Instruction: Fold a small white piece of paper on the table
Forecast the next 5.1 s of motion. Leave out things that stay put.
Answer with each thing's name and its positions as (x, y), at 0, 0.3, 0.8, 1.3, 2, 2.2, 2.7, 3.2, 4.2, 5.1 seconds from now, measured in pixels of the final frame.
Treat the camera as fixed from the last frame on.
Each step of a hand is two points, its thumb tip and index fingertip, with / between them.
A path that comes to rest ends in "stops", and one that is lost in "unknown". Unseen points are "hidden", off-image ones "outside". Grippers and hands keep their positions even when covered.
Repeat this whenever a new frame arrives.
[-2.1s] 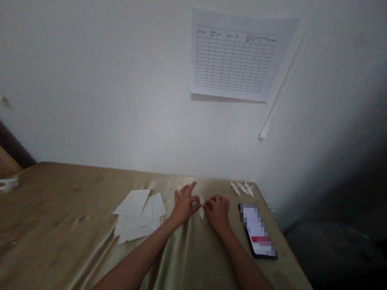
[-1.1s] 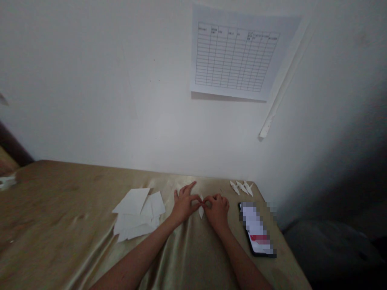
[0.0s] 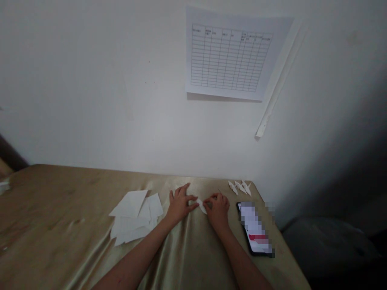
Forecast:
left hand: (197, 205)/(197, 200) (196, 206)/(199, 199) (194, 204)/(197, 200) (194, 202)/(197, 198) (196, 205)/(197, 197) (196, 206)/(197, 203) (192, 213)/(197, 204) (195, 208)/(197, 207) stops
right hand: (205, 203)/(204, 202) (203, 205)/(203, 204) (203, 204)/(203, 203) (207, 205)/(205, 206) (200, 207)/(199, 208) (201, 206)/(200, 208) (205, 208)/(198, 206) (203, 209)/(198, 207) (202, 205)/(200, 206) (202, 204)/(202, 201)

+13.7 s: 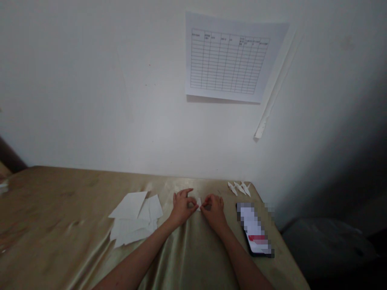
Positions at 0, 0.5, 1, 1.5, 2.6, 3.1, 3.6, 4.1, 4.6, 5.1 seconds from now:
left hand: (196, 207)/(196, 207) (195, 208)/(197, 203) (196, 209)/(198, 206) (197, 208)/(197, 199) (196, 206)/(200, 199) (195, 207)/(196, 205) (194, 207)/(196, 206) (194, 211)/(196, 209) stops
right hand: (203, 207)/(205, 203) (203, 207)/(204, 205) (202, 207)/(202, 206) (203, 207)/(202, 206) (202, 208)/(200, 201) (202, 208)/(200, 203) (201, 207)/(198, 207) stops

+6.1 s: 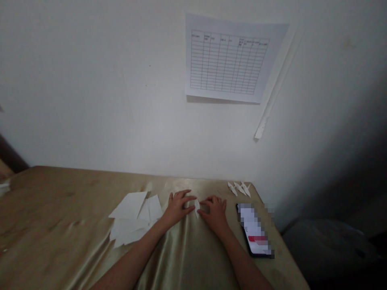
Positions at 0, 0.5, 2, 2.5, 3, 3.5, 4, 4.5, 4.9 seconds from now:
left hand: (193, 208)/(196, 198) (194, 205)/(195, 202) (196, 211)/(196, 206) (195, 211)/(198, 205) (194, 210)/(197, 206) (194, 211)/(197, 208) (195, 212)/(197, 212) (196, 214)/(199, 213) (195, 216)/(197, 213)
right hand: (200, 209)/(200, 204) (201, 208)/(200, 207) (200, 209)/(199, 205) (200, 210)/(200, 204) (201, 210)/(200, 208) (202, 210)/(199, 212) stops

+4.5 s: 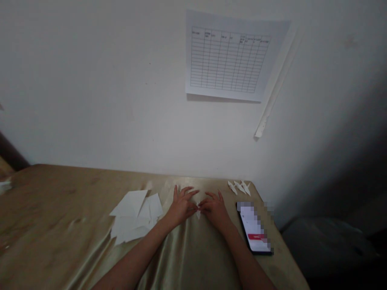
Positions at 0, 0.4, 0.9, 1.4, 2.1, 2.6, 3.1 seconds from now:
left hand: (196, 212)/(199, 212) (195, 214)/(197, 212) (196, 211)/(197, 210) (196, 213)/(197, 199) (199, 207)/(201, 199) (200, 207)/(201, 204) unknown
right hand: (202, 211)/(197, 211) (201, 210)/(197, 210) (200, 211)/(198, 210) (202, 210)/(201, 202) stops

